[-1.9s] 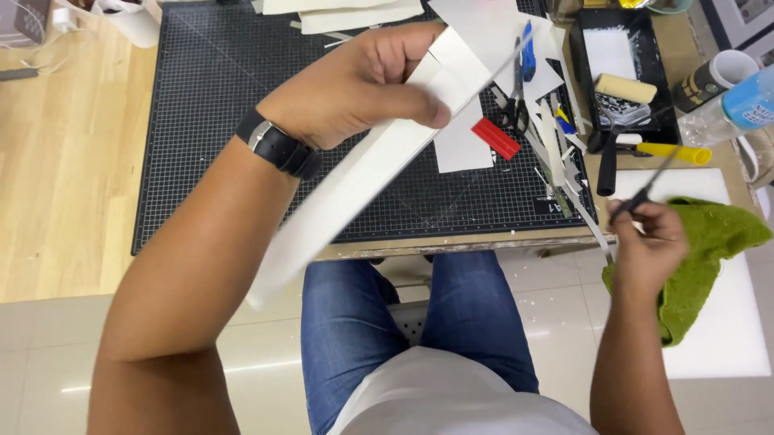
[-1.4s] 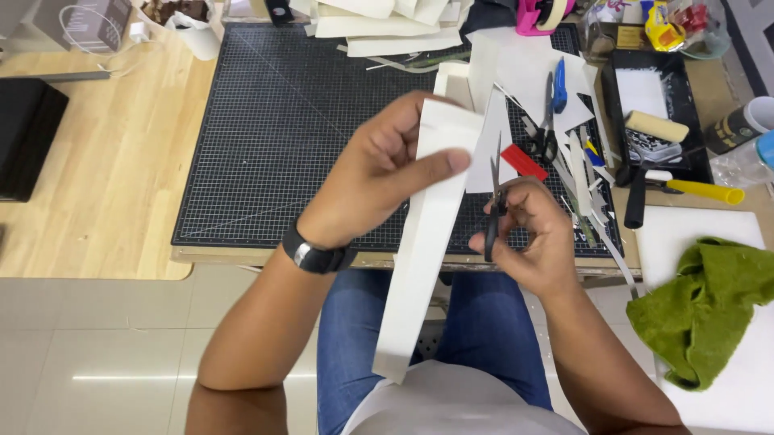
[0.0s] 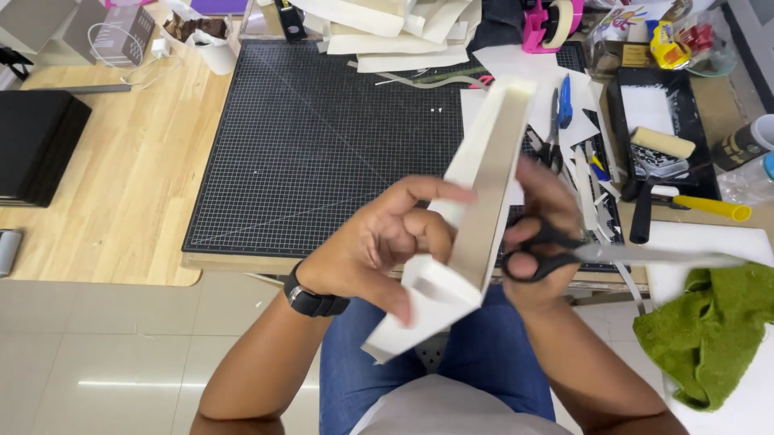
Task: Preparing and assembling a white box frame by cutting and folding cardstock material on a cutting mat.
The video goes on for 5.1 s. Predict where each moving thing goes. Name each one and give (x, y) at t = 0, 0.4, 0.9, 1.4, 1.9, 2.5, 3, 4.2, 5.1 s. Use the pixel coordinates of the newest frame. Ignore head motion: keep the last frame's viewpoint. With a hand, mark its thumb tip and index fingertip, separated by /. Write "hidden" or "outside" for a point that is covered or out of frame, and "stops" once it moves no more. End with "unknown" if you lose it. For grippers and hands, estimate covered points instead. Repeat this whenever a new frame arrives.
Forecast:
white cardstock box tray: (474, 217) (428, 249) (419, 262) (412, 270) (419, 278) (413, 292) (520, 262) (404, 280) (416, 279)
small black-handled scissors: (580, 253) (518, 304) (541, 254) (509, 185) (520, 214) (520, 214) hidden (519, 198) (488, 222)
left hand: (410, 319)/(463, 193) (434, 141)/(453, 150) (465, 204)/(480, 152) (459, 204)/(462, 118) (461, 231)/(477, 135) (460, 249)/(482, 157) (386, 354)/(447, 259) (456, 210)/(462, 193) (471, 214)/(479, 206)
right hand: (521, 264)/(500, 235) (472, 318)/(457, 290) (493, 281)/(484, 253) (482, 210)/(493, 219) (496, 253)/(531, 234) (498, 243)/(534, 243) (553, 215)/(551, 215) (474, 235)/(488, 225) (473, 251)/(509, 243)

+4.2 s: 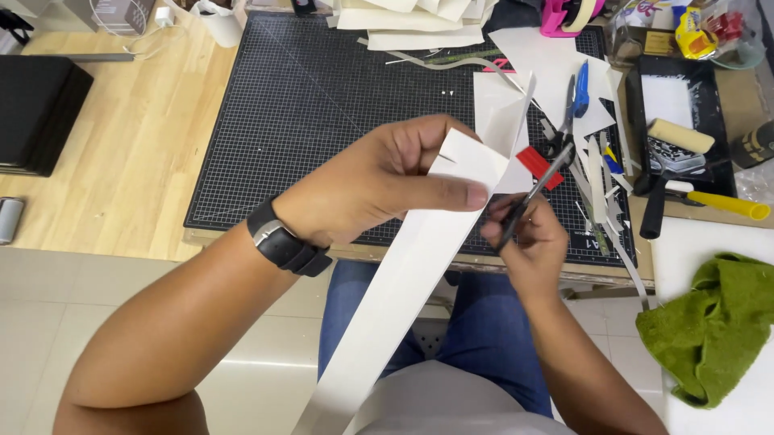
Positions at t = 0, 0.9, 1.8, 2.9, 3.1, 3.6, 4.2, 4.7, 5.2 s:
white cardstock box tray: (417, 266) (425, 264) (506, 224) (375, 268) (374, 267) (395, 287) stops
small black-handled scissors: (536, 187) (500, 209) (607, 180) (561, 193) (543, 215) (629, 223) (624, 194) (505, 219) (509, 208)
left hand: (477, 195)/(483, 177) (491, 200)/(498, 192) (260, 259)/(447, 157) (462, 229)/(457, 179) (465, 208)/(475, 189) (473, 212)/(463, 200) (469, 214)/(474, 181) (464, 212)/(459, 158) (472, 215)/(473, 160)
right hand: (485, 224)/(501, 213) (484, 240)/(523, 233) (537, 193)/(522, 182) (504, 221)/(523, 162) (493, 234)/(516, 215) (529, 215)/(534, 218) (523, 195)/(579, 159) (472, 254)/(522, 234) (475, 234)/(531, 246)

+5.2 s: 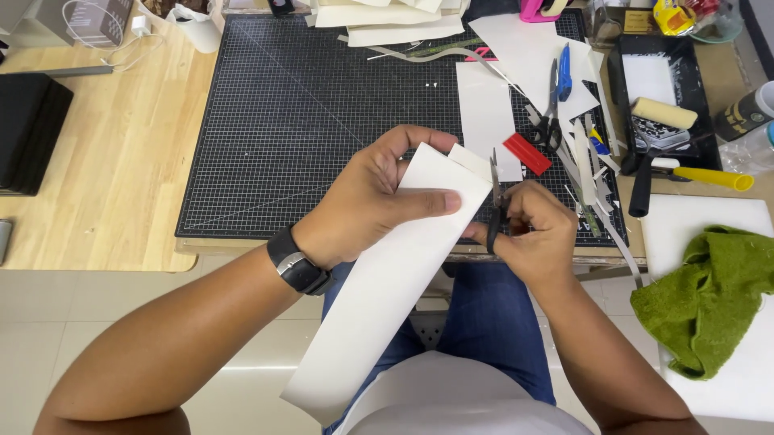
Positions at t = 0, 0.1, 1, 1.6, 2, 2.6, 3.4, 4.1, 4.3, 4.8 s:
white cardstock box tray: (387, 284) (387, 284) (335, 188) (386, 166) stops
small black-handled scissors: (496, 196) (501, 199) (518, 206) stops
thin glue brush: hidden hidden hidden hidden hidden (659, 83) (696, 126) (697, 135) (703, 137) (567, 221)
left hand: (453, 204)/(452, 149) (451, 204)/(451, 146) (436, 174)/(446, 131) (461, 217)/(450, 186) (458, 216)/(449, 186) (455, 217)/(447, 185) (460, 216)/(448, 183) (462, 222)/(448, 187) (460, 217)/(447, 186) (430, 249)/(433, 242)
right hand: (462, 224)/(518, 231) (462, 220)/(517, 234) (528, 210)/(520, 206) (692, 139)/(703, 141) (699, 133)/(704, 137) (651, 83)/(654, 90) (687, 123)/(684, 125) (684, 127)/(687, 136) (684, 130)/(683, 134) (556, 210)/(551, 208)

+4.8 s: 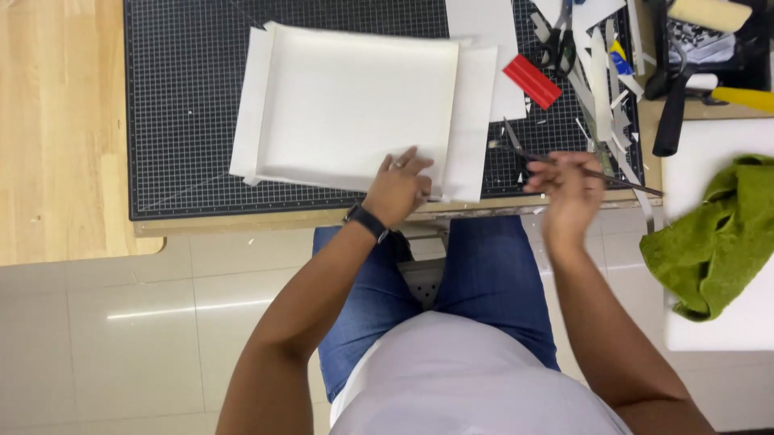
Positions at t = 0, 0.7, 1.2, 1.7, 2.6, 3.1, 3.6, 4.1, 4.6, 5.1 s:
white cardstock box tray: (360, 111) (360, 111) (360, 111) (360, 111) (332, 139) (332, 141) (332, 141) (302, 138) (275, 140) (295, 170)
thin glue brush: (578, 170) (513, 184) (513, 186) (650, 134) (709, 31) (497, 103) (526, 101) outside (767, 19) (581, 101)
left hand: (420, 203)/(423, 195) (435, 192)/(430, 184) (436, 191)/(431, 182) (421, 205)/(418, 188) (438, 152)/(417, 127) (438, 154)/(423, 121) (437, 154)/(424, 122) (363, 209)/(382, 198) (357, 197)/(339, 158) (372, 216)/(378, 203)
right hand: (565, 158)/(559, 156) (503, 173)/(495, 181) (506, 174)/(496, 181) (640, 112)/(626, 115) (753, 14)/(730, 20) (502, 90)/(493, 102) (525, 88)/(517, 93) outside (753, 10)/outside (568, 93)/(560, 98)

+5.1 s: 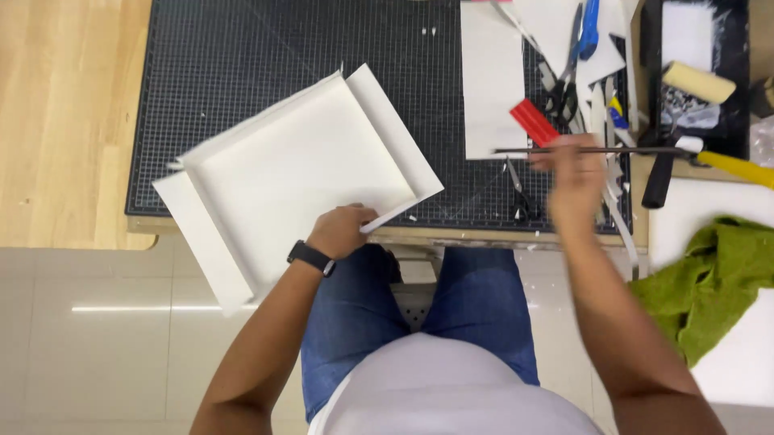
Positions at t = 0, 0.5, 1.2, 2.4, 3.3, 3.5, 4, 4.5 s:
white cardstock box tray: (299, 181) (295, 186) (307, 193) (325, 206) (325, 202) (313, 181) stops
thin glue brush: (578, 150) (458, 190) (497, 170) (482, 113) hidden hidden hidden hidden
red plastic squeegee: (535, 123) (535, 123) (535, 123) (535, 123) (535, 123) (535, 123) (535, 126) (442, 204)
left hand: (368, 235)/(376, 222) (412, 220)/(405, 207) (418, 247)/(413, 231) (409, 198)/(408, 168) (412, 268)/(407, 263) (414, 231)/(409, 219) (431, 213)/(416, 201) (427, 181)/(415, 198)
right hand: (566, 142)/(559, 145) (448, 180)/(442, 194) (487, 161)/(475, 173) (474, 102)/(465, 109) (698, 120)/(696, 96) (543, 158)/(541, 150) (530, 145)/(546, 132) (443, 212)/(442, 201)

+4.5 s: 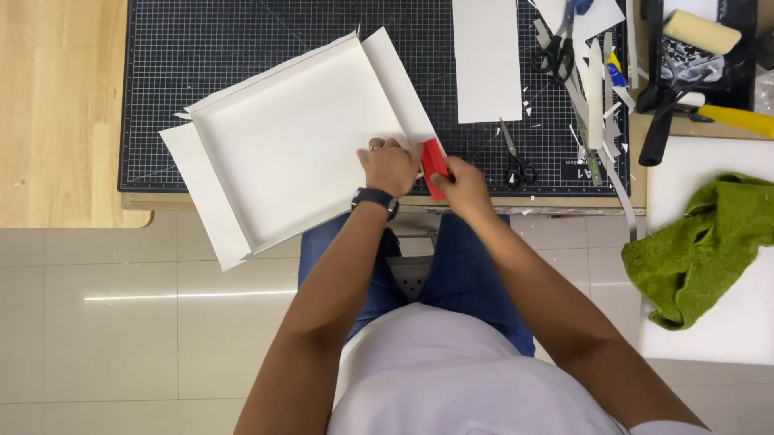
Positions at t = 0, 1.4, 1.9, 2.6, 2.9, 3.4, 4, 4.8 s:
white cardstock box tray: (302, 145) (313, 162) (308, 154) (305, 161) (306, 162) (303, 159) (301, 156) (318, 163)
red plastic squeegee: (434, 168) (409, 95) (374, 45) (388, 40) (381, 44) (429, 96) (428, 192) (552, 136)
left hand: (418, 145)/(408, 165) (359, 43)/(367, 47) (354, 46)/outside (363, 97)/(360, 75) (389, 143)/(380, 119) (387, 139)/(379, 118) (412, 201)/(394, 157) (430, 155)/(416, 119)
right hand: (435, 176)/(434, 165) (402, 102)/(407, 97) (373, 54)/(376, 48) (387, 54)/(391, 46) (380, 60)/(386, 52) (426, 107)/(437, 89) (426, 202)/(433, 196) (555, 145)/(582, 124)

